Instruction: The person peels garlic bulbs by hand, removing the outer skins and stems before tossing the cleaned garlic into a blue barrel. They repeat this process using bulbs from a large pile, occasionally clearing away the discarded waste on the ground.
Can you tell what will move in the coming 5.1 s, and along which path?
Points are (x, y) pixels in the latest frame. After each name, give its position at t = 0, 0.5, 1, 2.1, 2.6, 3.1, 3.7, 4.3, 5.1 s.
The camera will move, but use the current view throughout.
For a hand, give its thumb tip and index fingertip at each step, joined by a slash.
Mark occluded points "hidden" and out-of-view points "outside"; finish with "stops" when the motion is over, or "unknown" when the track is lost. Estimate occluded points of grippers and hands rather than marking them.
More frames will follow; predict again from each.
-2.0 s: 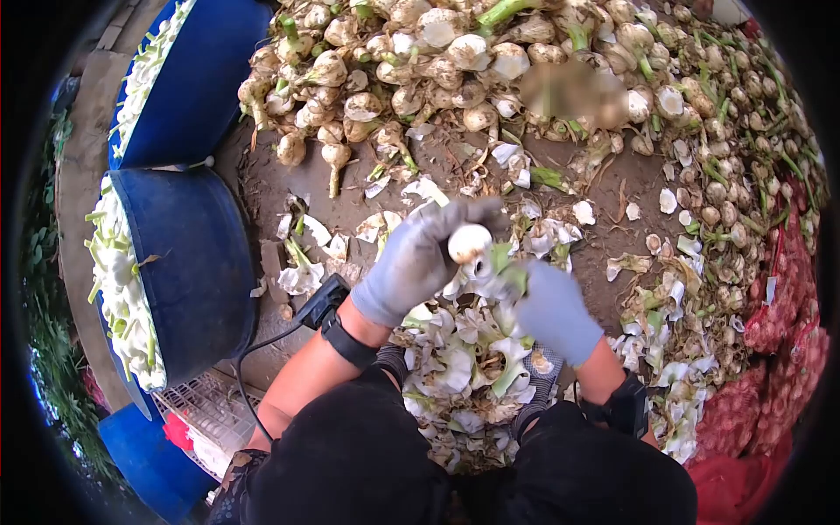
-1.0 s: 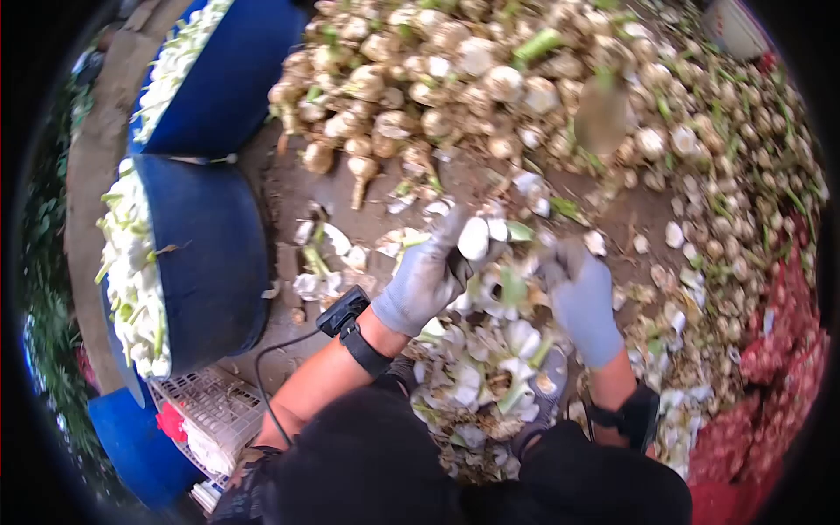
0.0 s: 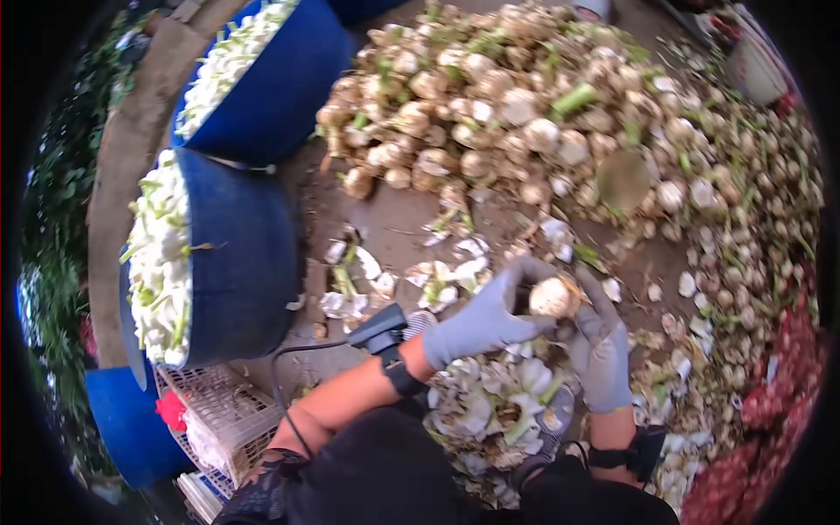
garlic bulb with stem: (553, 298) (553, 306) (546, 300) (481, 247) (511, 293) hidden hidden hidden hidden
garlic bulb with green stem: (453, 196) (453, 196) (453, 196) (453, 196) (453, 196) (477, 231) (508, 279) (540, 307) (534, 312)
left hand: (550, 319)/(549, 274) (552, 324)/(557, 284) (544, 289)/(559, 290) (455, 233)/(478, 219) (491, 249)/(509, 257) (440, 188)/(457, 174) (505, 298)/(520, 259) (541, 330)/(556, 278) (551, 309)/(563, 294)
right hand: (581, 307)/(576, 278) (576, 302)/(554, 326) (561, 319)/(568, 293) (540, 387)/(538, 371) (511, 337)/(502, 343) (527, 343)/(521, 331) (559, 310)/(552, 295) (568, 302)/(554, 316) (556, 324)/(554, 331)

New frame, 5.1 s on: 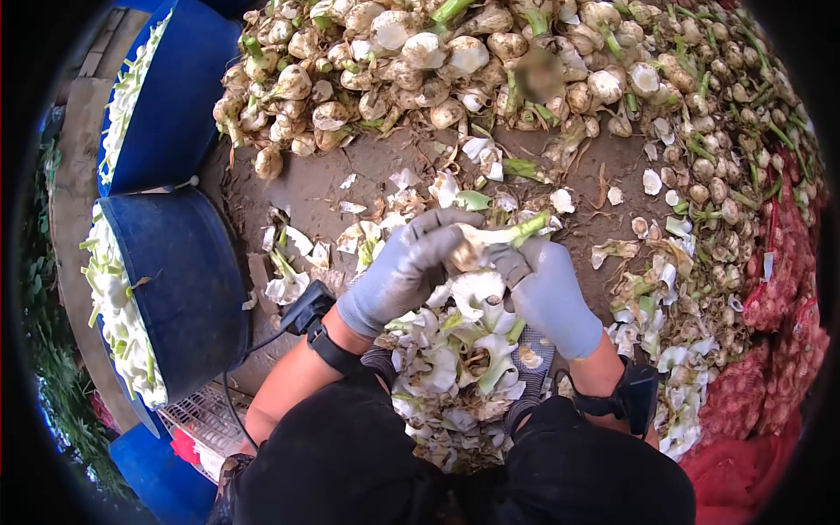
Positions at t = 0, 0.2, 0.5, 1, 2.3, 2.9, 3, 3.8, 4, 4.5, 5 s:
garlic bulb with green stem: (467, 245) (460, 237) (465, 228) (458, 267) (462, 226) (198, 127) (92, 112) hidden hidden hidden hidden
garlic bulb with dry-tipped stem: hidden hidden hidden hidden hidden hidden hidden (514, 246) (504, 239) (491, 242) (489, 239)
left hand: (465, 240)/(485, 218) (438, 210)/(481, 205) (457, 228)/(452, 189) (452, 236)/(472, 238) (447, 217)/(469, 235) (210, 175)/(244, 126) (90, 172)/(125, 102) (521, 279)/(528, 216) (507, 267)/(509, 213) (492, 273)/(501, 214) (484, 265)/(500, 212)
right hand: (488, 256)/(490, 263) (489, 260)/(492, 250) (495, 253)/(488, 255) (533, 249)/(535, 243) (486, 252)/(492, 227) (558, 206)/(560, 204) (582, 156)/(592, 145) (537, 228)/(528, 244) (535, 224)/(521, 243) (522, 242)/(509, 254) (531, 243)/(534, 246)

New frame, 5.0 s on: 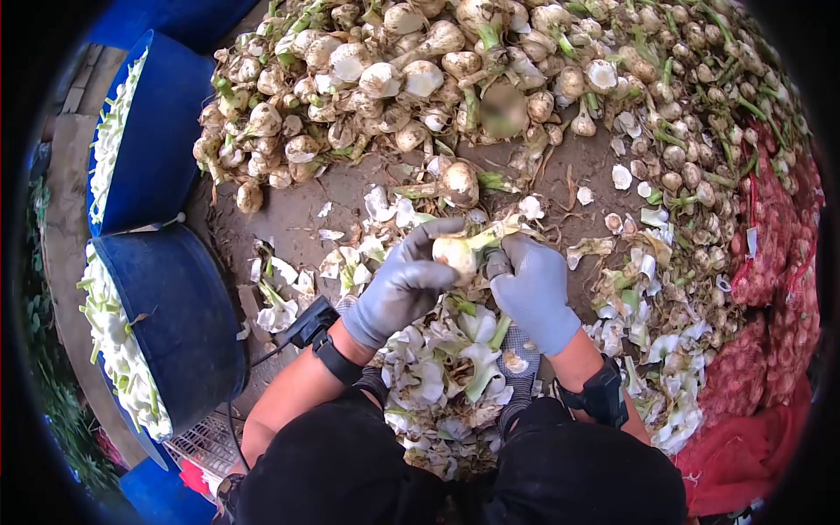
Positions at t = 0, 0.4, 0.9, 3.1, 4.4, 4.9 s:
garlic bulb with dry-tipped stem: (454, 255) (452, 244) (449, 242) (57, 162) hidden hidden
large garlic bulb with thick green stem: (459, 182) (459, 182) (459, 182) (459, 182) (429, 249) (452, 217)
left hand: (449, 280)/(462, 228) (455, 263)/(455, 217) (442, 255)/(437, 219) (106, 179)/(108, 149) (370, 210)/(450, 213) (417, 238)/(412, 195)
right hand: (495, 254)/(500, 256) (483, 250)/(488, 257) (474, 267)/(468, 260) (421, 230)/(405, 211) (474, 254)/(471, 236) (468, 262)/(457, 246)

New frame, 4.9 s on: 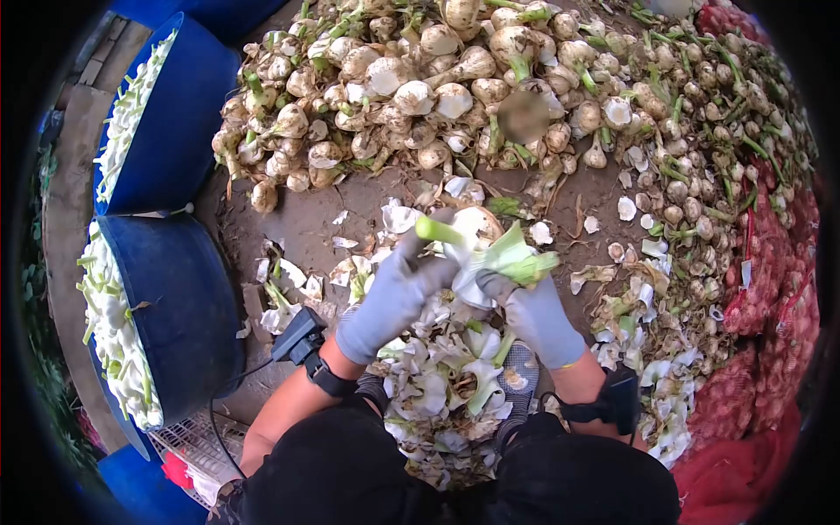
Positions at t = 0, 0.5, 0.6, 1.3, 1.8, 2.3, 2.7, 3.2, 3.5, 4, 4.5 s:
large garlic bulb with thick green stem: (474, 236) (474, 288) (466, 273) (403, 239) (417, 246) (353, 236) (92, 334) hidden hidden hidden hidden
small garlic bulb with short stem: hidden hidden hidden hidden hidden hidden hidden hidden (574, 159) (497, 238) (496, 257)
bunch of garlic skins and leaves: (431, 295) (431, 295) (431, 295) (431, 295) (431, 295) (431, 295) (431, 295) (436, 349) (468, 334) stops
left hand: (447, 253)/(439, 212) (469, 262)/(474, 241) (456, 254)/(468, 236) (390, 218)/(422, 207) (383, 223)/(422, 212) (315, 218)/(350, 201) (80, 332)/(57, 328) (366, 292)/(372, 265) (452, 243)/(456, 230) (502, 264)/(498, 228) (497, 276)/(499, 235)
right hand: (487, 280)/(478, 264) (554, 225)/(562, 212) (557, 237)/(567, 218) (469, 306)/(447, 263) (455, 302)/(442, 294) (463, 288)/(457, 258) (468, 313)/(459, 281) (485, 314)/(476, 303) (569, 174)/(576, 165) (521, 250)/(513, 231) (515, 252)/(499, 259)

